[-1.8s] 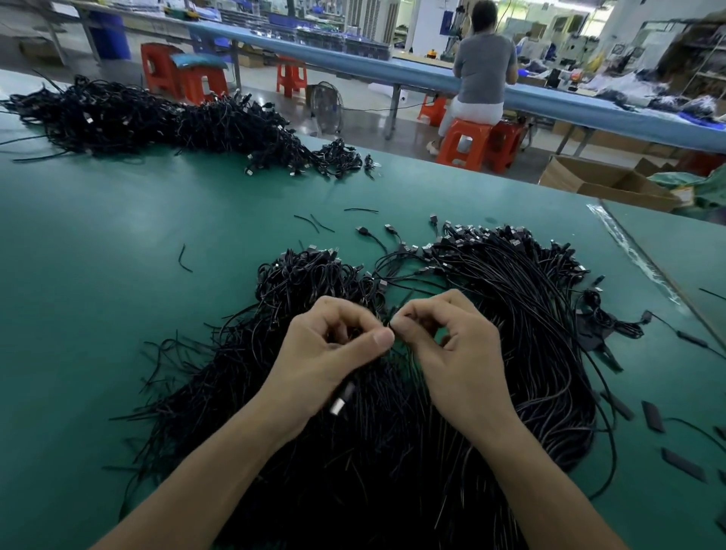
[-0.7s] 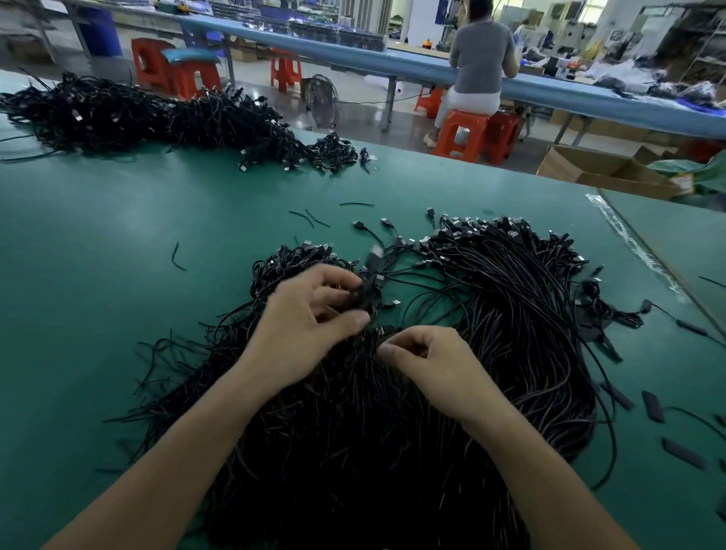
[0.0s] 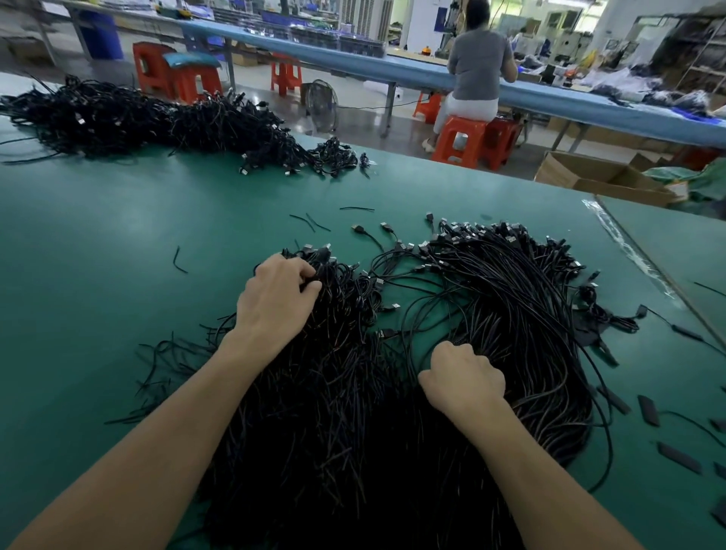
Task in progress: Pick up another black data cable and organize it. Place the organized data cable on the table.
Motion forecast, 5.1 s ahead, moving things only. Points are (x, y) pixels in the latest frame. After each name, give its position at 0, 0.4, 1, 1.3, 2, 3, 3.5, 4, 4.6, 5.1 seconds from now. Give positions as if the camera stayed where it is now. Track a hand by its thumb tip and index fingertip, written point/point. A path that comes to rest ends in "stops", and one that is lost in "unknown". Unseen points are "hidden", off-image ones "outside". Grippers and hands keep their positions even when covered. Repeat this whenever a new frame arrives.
black USB data cable: hidden (445, 337) (391, 313) (390, 305) (406, 323) (412, 285) (379, 359) (360, 338) (371, 367) (368, 315)
left hand: (318, 277)/(312, 266) (377, 299)/(379, 297) (422, 299)/(419, 310) (358, 223)/(384, 271) (400, 355)/(404, 319) (386, 269)/(381, 303) (423, 275)/(455, 310) (365, 256)/(408, 273) (410, 302)/(412, 375) (361, 241)/(413, 247)
right hand: (429, 365)/(444, 370) (452, 337)/(436, 340) (357, 358)/(364, 388) (433, 334)/(449, 367) (398, 299)/(388, 318) (454, 271)/(441, 293) (391, 319)/(390, 346) (401, 356)/(394, 376) (402, 319)/(407, 340) (382, 339)/(402, 375)

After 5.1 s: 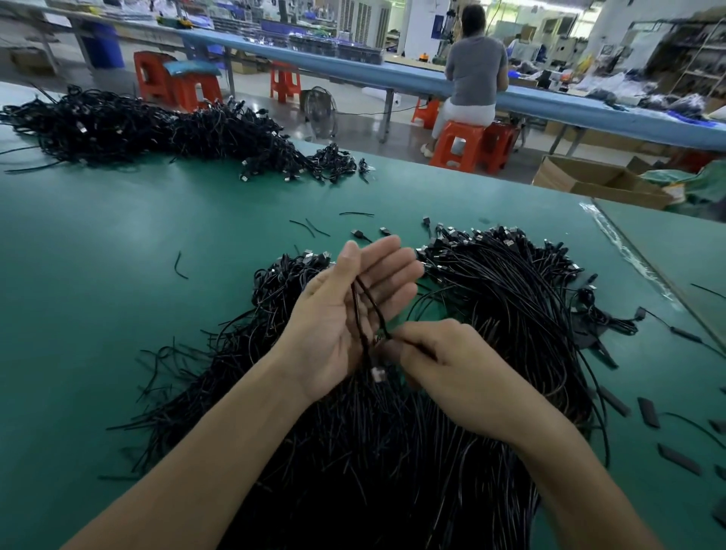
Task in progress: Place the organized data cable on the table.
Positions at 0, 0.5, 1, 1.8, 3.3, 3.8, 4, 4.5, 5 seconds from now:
black USB data cable: (368, 320) (347, 361) (361, 346) (355, 374) (341, 348) (344, 317) (360, 321) (375, 320) (365, 309)
black twist tie: hidden hidden hidden hidden hidden hidden (421, 334) (359, 307) (339, 307)
left hand: (359, 246)/(411, 251) (396, 291)/(382, 351) (373, 273)/(396, 282) (399, 306)/(367, 373) (345, 269)/(368, 348) (337, 270)/(349, 334) (355, 284)/(370, 350) (360, 270)/(418, 279) (347, 263)/(367, 336)
right hand: (381, 343)/(401, 379) (398, 304)/(397, 319) (371, 367)/(378, 398) (392, 347)/(401, 343) (389, 403)/(403, 399) (407, 383)/(410, 389) (431, 333)/(427, 344) (396, 313)/(394, 310) (381, 322)/(375, 325)

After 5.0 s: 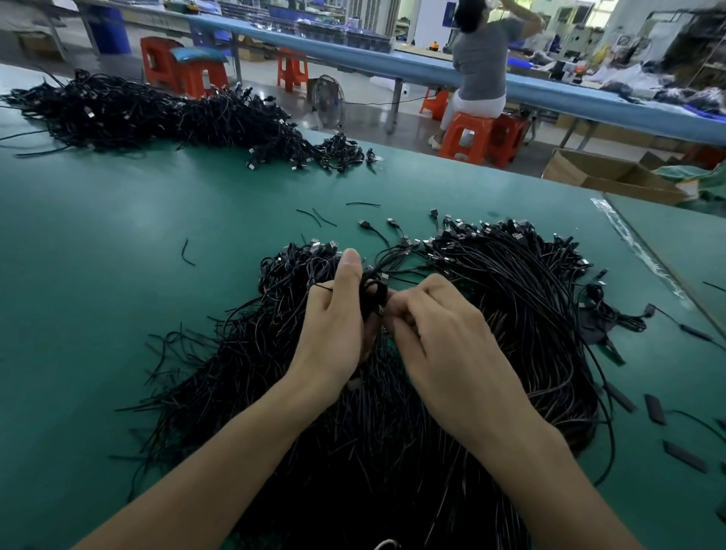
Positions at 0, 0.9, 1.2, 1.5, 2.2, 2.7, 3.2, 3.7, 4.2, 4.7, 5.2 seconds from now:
black USB data cable: (372, 297) (381, 358) (387, 368) (383, 360) (410, 291) (413, 287) (403, 302) (414, 318) (412, 305) (403, 297) (421, 328)
black twist tie: (346, 294) (373, 335) hidden hidden hidden hidden hidden hidden hidden hidden hidden
left hand: (355, 250)/(373, 324) (431, 396)/(400, 385) (423, 411)/(407, 395) (420, 387)/(399, 375) (411, 286)/(418, 248) (405, 299)/(390, 263) (402, 307)/(407, 283) (393, 307)/(415, 294) (401, 312)/(408, 305) (410, 322)/(382, 274) (404, 332)/(413, 307)
right hand: (389, 309)/(382, 313) (380, 335)/(378, 341) (376, 348)/(372, 344) (379, 335)/(385, 340) (426, 283)/(421, 307) (419, 288)/(406, 306) (412, 293)/(406, 309) (423, 289)/(416, 301) (416, 302)/(413, 310) (408, 315)/(402, 317) (410, 314)/(404, 338)

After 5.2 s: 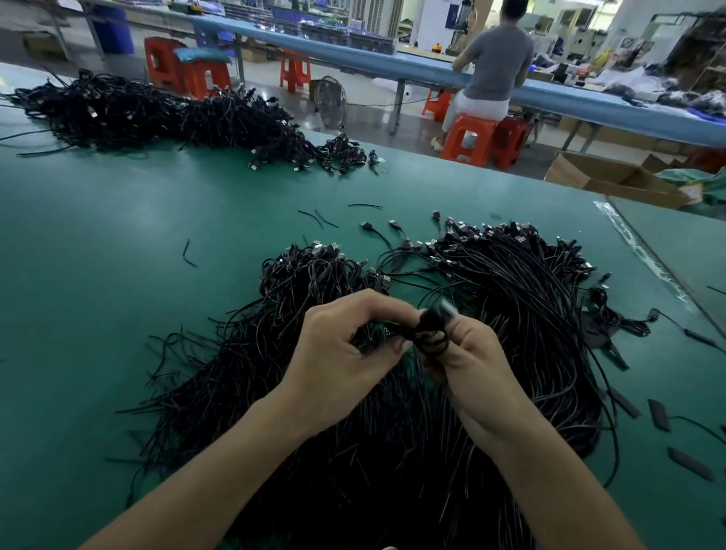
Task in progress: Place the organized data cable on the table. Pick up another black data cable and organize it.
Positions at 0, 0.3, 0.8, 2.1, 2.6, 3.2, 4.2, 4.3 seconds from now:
black USB data cable: (422, 332) (425, 364) (401, 318) hidden hidden hidden hidden hidden
black USB data cable: hidden hidden hidden (391, 279) (366, 276) (430, 272) (411, 317) (377, 341)
left hand: (405, 336)/(414, 310) (414, 329)/(415, 339) (399, 323)/(401, 305) (385, 321)/(397, 293) (320, 204)/(328, 248) (412, 278)/(405, 289) (414, 267)/(418, 328) (394, 241)/(435, 271)
right hand: (411, 317)/(405, 342) (412, 315)/(400, 337) (407, 329)/(404, 349) (374, 298)/(356, 312) (440, 301)/(453, 338) (483, 257)/(477, 304) (418, 290)/(407, 328) (391, 315)/(396, 356)

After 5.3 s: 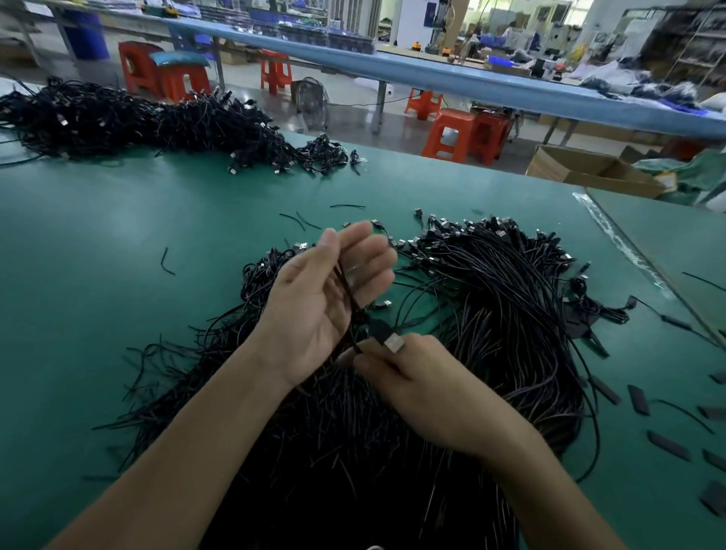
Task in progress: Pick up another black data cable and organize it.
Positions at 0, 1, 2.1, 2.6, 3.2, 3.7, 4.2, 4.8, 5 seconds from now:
black USB data cable: (356, 312) (346, 324) (359, 371) (363, 339) (328, 297) (340, 311) (358, 318) (341, 301) (341, 299)
black twist tie: hidden hidden hidden hidden hidden (374, 292) (359, 298) (353, 306) hidden
left hand: (334, 234)/(382, 235) (340, 250)/(387, 257) (387, 298)/(353, 355) (368, 288)/(365, 364) (321, 257)/(329, 323) (345, 269)/(353, 336) (355, 273)/(397, 257) (325, 257)/(388, 274) (326, 253)/(382, 289)
right hand: (351, 352)/(350, 380) (360, 339)/(373, 376) (377, 330)/(395, 335) (368, 310)/(383, 328) (387, 385)/(393, 389) (410, 299)/(401, 288) (371, 303)/(372, 296) (367, 318)/(358, 310) (353, 325)/(343, 323)

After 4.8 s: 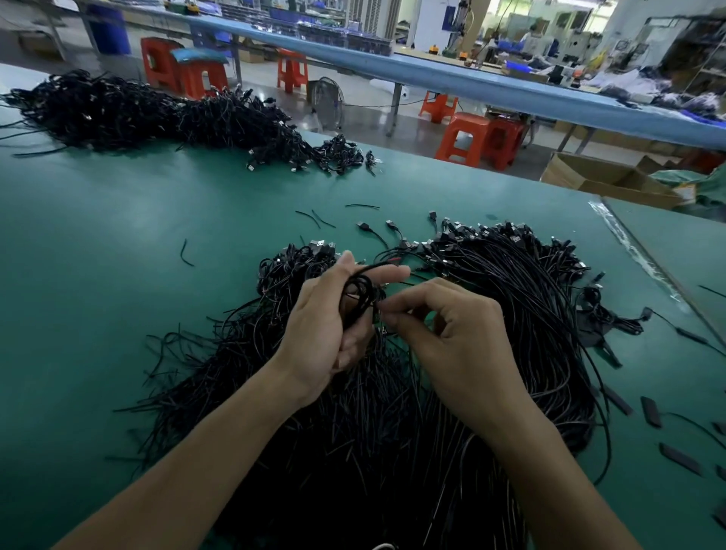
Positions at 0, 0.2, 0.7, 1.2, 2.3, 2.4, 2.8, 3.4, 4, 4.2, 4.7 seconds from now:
black USB data cable: (361, 297) (360, 295) (358, 333) (368, 369) (377, 349) (380, 350) (380, 368) (382, 375) (383, 391) (389, 390) (361, 377)
left hand: (347, 253)/(407, 273) (347, 250)/(401, 288) (382, 295)/(354, 344) (396, 423)/(384, 392) (402, 380)/(389, 380) (403, 377)/(386, 380) (402, 419)/(381, 402) (394, 418)/(380, 397) (397, 434)/(389, 411) (403, 432)/(411, 418) (392, 348)/(398, 346)
right hand: (385, 315)/(377, 307) (371, 321)/(362, 319) (368, 338)/(365, 340) (367, 356)/(358, 361) (376, 331)/(363, 324) (380, 332)/(367, 331) (381, 369)/(365, 372) (375, 386)/(361, 382) (372, 377)/(364, 382) (370, 371)/(364, 378) (391, 324)/(391, 326)

